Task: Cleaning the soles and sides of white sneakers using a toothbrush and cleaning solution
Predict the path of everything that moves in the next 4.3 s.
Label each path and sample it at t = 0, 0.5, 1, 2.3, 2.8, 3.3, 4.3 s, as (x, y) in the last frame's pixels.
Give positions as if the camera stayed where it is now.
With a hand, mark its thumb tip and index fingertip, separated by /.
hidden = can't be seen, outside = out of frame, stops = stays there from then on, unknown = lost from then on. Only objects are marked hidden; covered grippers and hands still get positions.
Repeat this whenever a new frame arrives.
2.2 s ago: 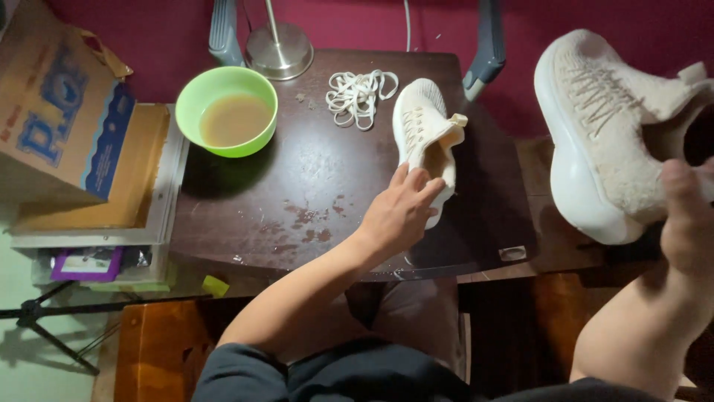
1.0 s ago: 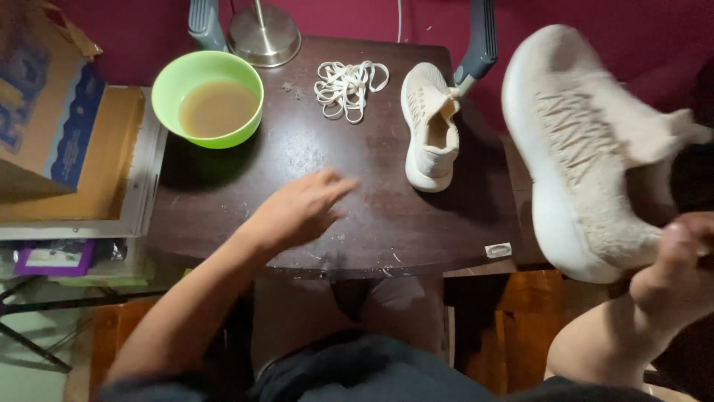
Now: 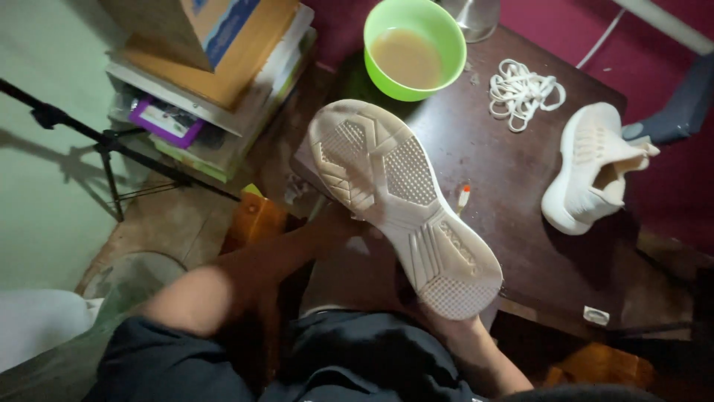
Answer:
white knit sneaker: (404, 207) (402, 231) (353, 234) (354, 241) (345, 244) (352, 243) (344, 237)
yellow toothbrush: (461, 210) (482, 234) (454, 241) (419, 206) (422, 216) (452, 205) (488, 163)
left hand: (381, 230)/(377, 201) (361, 217)/(369, 220) (349, 208)/(336, 212) (350, 197)/(372, 190) (341, 203)/(361, 199) (354, 193)/(370, 193) (339, 196)/(337, 202)
right hand: (487, 250)/(490, 233) (485, 264)/(482, 250) (473, 274)/(464, 257) (455, 232)/(445, 226) (455, 233)/(444, 221) (467, 229)/(459, 209) (501, 196)/(496, 175)

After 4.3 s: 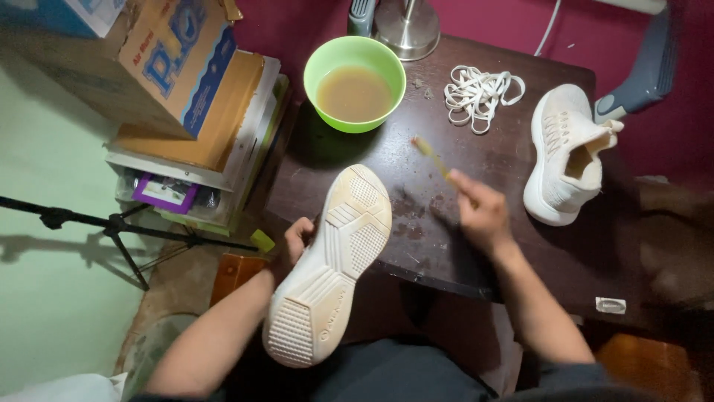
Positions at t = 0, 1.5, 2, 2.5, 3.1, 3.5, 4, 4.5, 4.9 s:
white knit sneaker: (327, 266) (338, 258) (340, 259) (339, 255) (336, 253) (338, 253) (337, 259) stops
yellow toothbrush: (440, 165) (386, 89) (381, 90) (384, 86) (393, 83) (398, 92) (394, 105) (389, 90) (389, 99)
left hand: (313, 227)/(313, 233) (317, 224)/(318, 230) (312, 218)/(315, 231) (306, 221)/(319, 234) (319, 214)/(325, 211) (315, 215)/(315, 225) (323, 221)/(317, 241) stops
right hand: (461, 194)/(449, 175) (400, 93)/(405, 88) (395, 86)/(402, 81) (404, 82)/(405, 81) (414, 100)/(419, 56) (409, 107)/(426, 68) (411, 114)/(422, 75) (401, 115)/(397, 105) (405, 116)/(400, 107)

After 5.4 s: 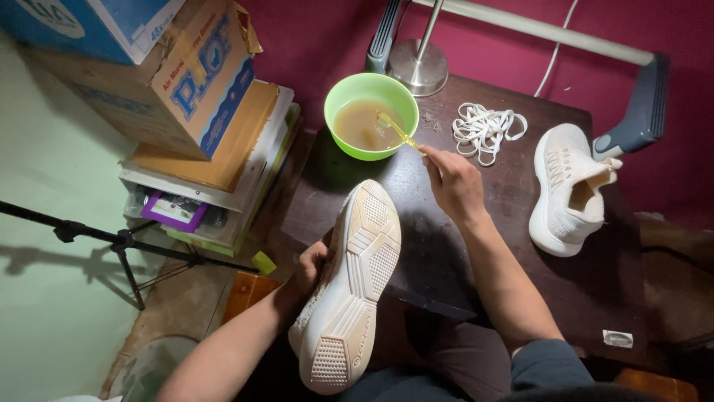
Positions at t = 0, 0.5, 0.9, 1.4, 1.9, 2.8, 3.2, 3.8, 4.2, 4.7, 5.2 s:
white knit sneaker: (347, 287) (349, 287) (340, 284) (347, 279) (342, 281) (346, 287) (344, 291) (344, 285) (334, 280) (334, 280) (341, 275)
yellow toothbrush: (407, 138) (407, 140) (412, 121) (410, 122) (407, 137) (419, 221) (403, 257) (413, 258) (382, 283) (432, 210) (412, 234)
left hand: (333, 248)/(332, 261) (325, 248)/(328, 263) (313, 238)/(320, 255) (318, 236)/(319, 254) (322, 224)/(337, 228) (339, 230)/(361, 245) (341, 231)/(356, 245) (336, 229)/(347, 229) (334, 229)/(345, 223) (338, 234)/(349, 220) (340, 244)/(350, 220)
right hand: (427, 158)/(422, 149) (424, 156)/(415, 144) (431, 156)/(420, 135) (430, 160)/(420, 137) (431, 165)/(420, 142) (442, 258)/(426, 238) (430, 276)/(413, 260) (431, 279)/(414, 262) (423, 295)/(409, 277) (451, 252)/(438, 230) (439, 263)/(428, 242)

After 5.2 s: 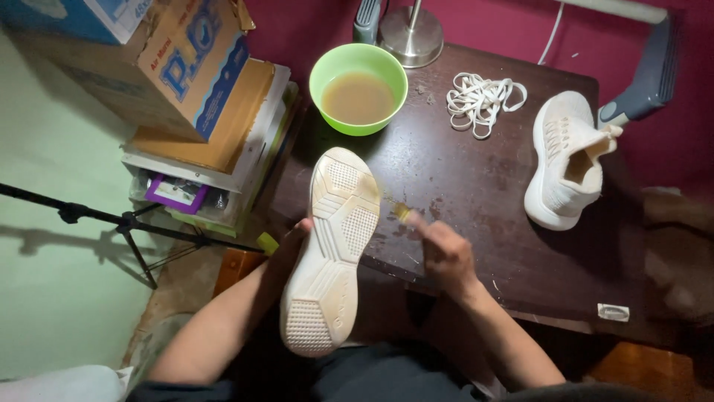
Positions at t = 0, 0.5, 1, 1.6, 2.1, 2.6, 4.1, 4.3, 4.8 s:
white knit sneaker: (330, 252) (337, 254) (336, 252) (339, 248) (337, 248) (338, 247) (329, 238) (330, 236) (337, 239)
yellow toothbrush: (399, 210) (403, 216) (383, 268) (377, 269) (404, 217) (389, 252) (393, 318) (395, 303) (374, 285)
left hand: (328, 221)/(339, 198) (323, 230)/(335, 195) (323, 228)/(330, 188) (320, 229)/(326, 200) (326, 226)/(325, 191) (329, 224)/(328, 184) (306, 213)/(315, 206) (309, 215)/(312, 203) (309, 219)/(327, 203)
right hand: (427, 239)/(415, 218) (435, 239)/(417, 225) (431, 265)/(414, 260) (429, 268)/(411, 264) (435, 253)/(413, 242) (429, 265)/(407, 255) (445, 315)/(417, 310) (444, 313)/(413, 308) (419, 296)/(387, 294)

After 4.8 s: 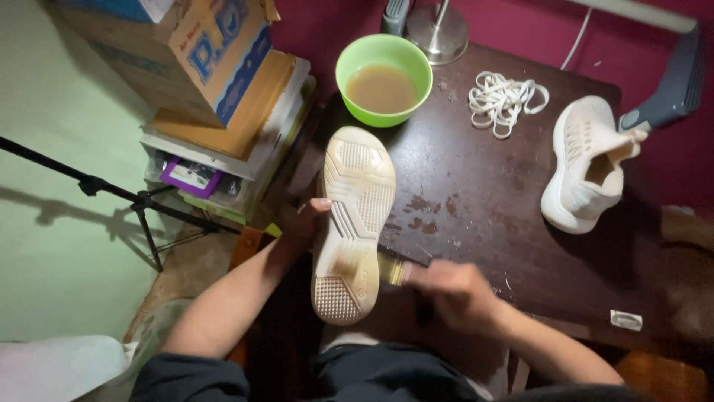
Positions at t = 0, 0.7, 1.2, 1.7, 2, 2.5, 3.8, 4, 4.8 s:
white knit sneaker: (353, 226) (358, 230) (355, 238) (344, 243) (328, 236) (330, 243) (342, 260) (350, 261) (333, 247)
yellow toothbrush: (390, 270) (401, 257) (403, 269) (424, 241) (429, 222) (434, 206) (461, 180) (459, 187) (409, 190)
left hand: (327, 203)/(345, 190) (338, 214)/(345, 190) (344, 209)/(348, 168) (336, 215)/(350, 210) (317, 199)/(324, 212) (319, 207)/(333, 214) (356, 237)/(374, 193) (365, 231)/(377, 206) (377, 210)/(384, 225)
right hand: (435, 284)/(403, 279) (445, 264)/(421, 266) (447, 262)/(428, 259) (461, 239)/(449, 246) (460, 239)/(445, 236) (463, 217)/(451, 207) (485, 206)/(473, 187) (470, 220)/(473, 191) (397, 297)/(416, 204)

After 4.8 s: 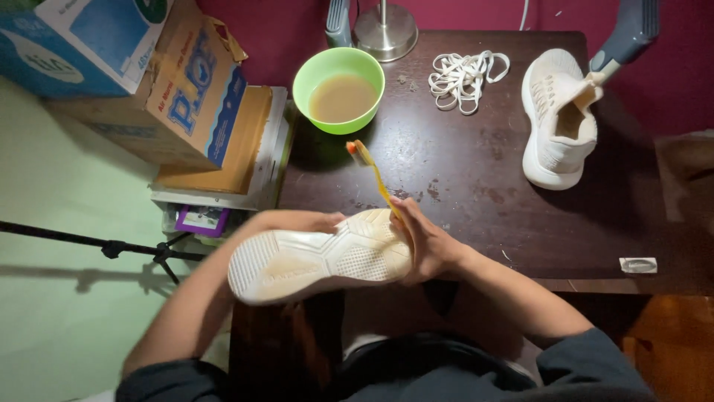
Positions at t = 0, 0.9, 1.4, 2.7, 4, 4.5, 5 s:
white knit sneaker: (321, 257) (312, 234) stops
yellow toothbrush: (380, 186) (419, 192) (402, 235) (394, 211) (396, 223) (409, 250) (399, 248)
left hand: (352, 213)/(369, 225) (339, 278)/(362, 203) (338, 269)/(352, 199) (337, 270)/(354, 197) (336, 269)/(354, 196) (337, 269)/(353, 198) (340, 265)/(354, 195)
right hand: (394, 291)/(390, 198) (440, 227)/(431, 195) (428, 284)/(414, 248) (414, 260)/(400, 224) (415, 275)/(405, 238) (426, 297)/(414, 261) (417, 295)/(405, 253)

